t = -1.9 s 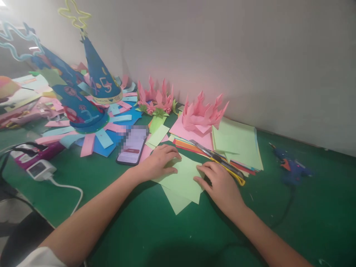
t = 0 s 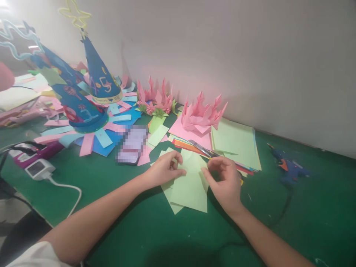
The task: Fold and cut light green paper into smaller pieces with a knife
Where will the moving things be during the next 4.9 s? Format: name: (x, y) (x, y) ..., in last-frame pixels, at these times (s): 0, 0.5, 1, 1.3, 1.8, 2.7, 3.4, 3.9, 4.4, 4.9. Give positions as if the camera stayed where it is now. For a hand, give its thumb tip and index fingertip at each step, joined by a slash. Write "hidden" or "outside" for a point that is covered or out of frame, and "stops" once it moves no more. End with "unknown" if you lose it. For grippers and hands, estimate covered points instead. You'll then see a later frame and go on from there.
light green paper sheet: (190, 182) (182, 190) (188, 183) (187, 181) (193, 183) (192, 183) (193, 182) (195, 184) (187, 180) (183, 181)
left hand: (185, 172)/(180, 163) (184, 166)/(181, 167) (183, 159)/(178, 169) (184, 164)/(178, 165) (188, 167)/(179, 160) (188, 168)/(179, 160) (191, 168)/(180, 162) (192, 172)/(185, 168) (181, 165)/(185, 161) (176, 165)/(183, 162)
right hand: (205, 168)/(212, 161) (198, 183)/(189, 182) (194, 184)/(185, 182) (190, 183)/(186, 178) (188, 174)/(188, 163) (189, 172)/(191, 159) (191, 168)/(190, 163) (192, 166)/(196, 172) (189, 172)/(189, 161) (185, 182)/(174, 180)

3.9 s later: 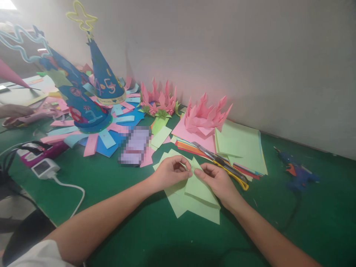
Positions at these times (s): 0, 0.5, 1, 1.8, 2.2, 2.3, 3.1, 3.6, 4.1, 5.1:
light green paper sheet: (198, 188) (190, 183) (186, 184) stops
left hand: (196, 175)/(188, 170) (184, 167)/(188, 164) (179, 167)/(186, 164) (175, 186)/(187, 165) (174, 186)/(186, 164) (174, 186)/(186, 164) (180, 183)/(184, 166) (181, 186)/(182, 164) (178, 171)/(185, 161) (176, 173)/(185, 164)
right hand: (195, 170)/(200, 176) (193, 175)/(193, 164) (188, 185)/(177, 182) (188, 186)/(178, 182) (187, 186)/(177, 181) (187, 186)/(177, 181) (187, 186)/(177, 183) (187, 187)/(177, 185) (188, 187)/(177, 183) (191, 178)/(185, 177)

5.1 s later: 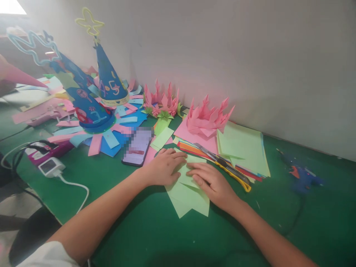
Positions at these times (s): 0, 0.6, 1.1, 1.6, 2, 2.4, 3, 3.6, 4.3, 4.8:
light green paper sheet: (189, 184) (189, 184) (190, 184) (192, 185) (191, 183) (192, 184) (188, 174) (198, 154) (181, 179) (182, 179)
left hand: (179, 174)/(187, 165) (178, 173)/(185, 164) (191, 169)/(194, 168) (190, 169)/(189, 171) (176, 158)/(178, 159) (191, 167)/(191, 164) (177, 158)/(176, 162) (182, 156)/(182, 155) (176, 161)/(183, 168) (183, 170)/(187, 163)
right hand: (193, 178)/(187, 178) (198, 180)/(198, 184) (199, 180)/(201, 187) (196, 175)/(195, 173) (198, 175)/(200, 180) (198, 174)/(201, 179) (202, 170)/(206, 176) (208, 170)/(206, 161) (197, 186)/(189, 186) (198, 185)/(193, 185)

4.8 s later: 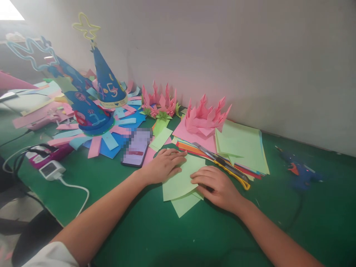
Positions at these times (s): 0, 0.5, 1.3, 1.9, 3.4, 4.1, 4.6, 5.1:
light green paper sheet: (181, 179) (183, 174) (185, 169) (186, 168) stops
left hand: (182, 169)/(186, 163) (184, 168)/(187, 170) (182, 174)/(185, 165) (179, 171)/(188, 172) (180, 172)/(189, 173) stops
right hand: (197, 185)/(192, 184) (193, 178)/(195, 181) (191, 170)/(198, 176) (202, 174)/(190, 173) (205, 175)/(191, 172) (202, 178)/(189, 177) (200, 178)/(188, 176) (193, 182)/(181, 180)

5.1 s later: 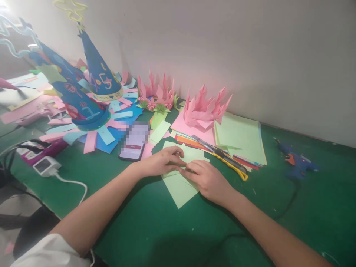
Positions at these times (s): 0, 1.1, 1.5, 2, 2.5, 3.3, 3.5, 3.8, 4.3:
yellow and black utility knife: (222, 155) (222, 155) (222, 155) (220, 152) (220, 164) (223, 169) (224, 169) (224, 171) (220, 175)
light green paper sheet: (186, 159) (185, 162) (191, 166) (190, 167) (188, 167) (186, 162) stops
left hand: (179, 166)/(187, 168) (178, 164)/(187, 168) (180, 172)/(190, 165) (180, 175)/(188, 157) (180, 177)/(182, 168) (178, 162)/(190, 164) stops
right hand: (192, 174)/(180, 173) (191, 171)/(185, 175) (215, 163)/(204, 166) (214, 155)/(207, 147) (210, 167)/(196, 161) (215, 170)/(196, 170) (215, 171)/(197, 171) (215, 171)/(198, 171) (209, 175)/(196, 174)

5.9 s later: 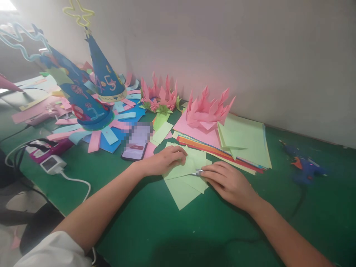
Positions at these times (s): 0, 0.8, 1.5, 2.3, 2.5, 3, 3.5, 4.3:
yellow and black utility knife: (219, 176) (216, 179) (204, 181) (217, 165) (223, 155) (234, 167) stops
light green paper sheet: (188, 164) (188, 165) (189, 164) (189, 165) (190, 169) (189, 164) (189, 163) (183, 158)
left hand: (180, 161)/(185, 165) (181, 161)/(185, 166) (181, 161)/(183, 167) (181, 162)/(184, 166) (183, 179)/(189, 163) (184, 180)/(188, 170) (183, 179)/(186, 164) (172, 151)/(177, 146)
right hand: (208, 178)/(198, 175) (204, 179)/(194, 176) (199, 182)/(189, 181) (217, 169)/(209, 164) (221, 159)/(215, 154) (196, 177)/(190, 158) (195, 180)/(191, 159) (197, 162)/(190, 161)

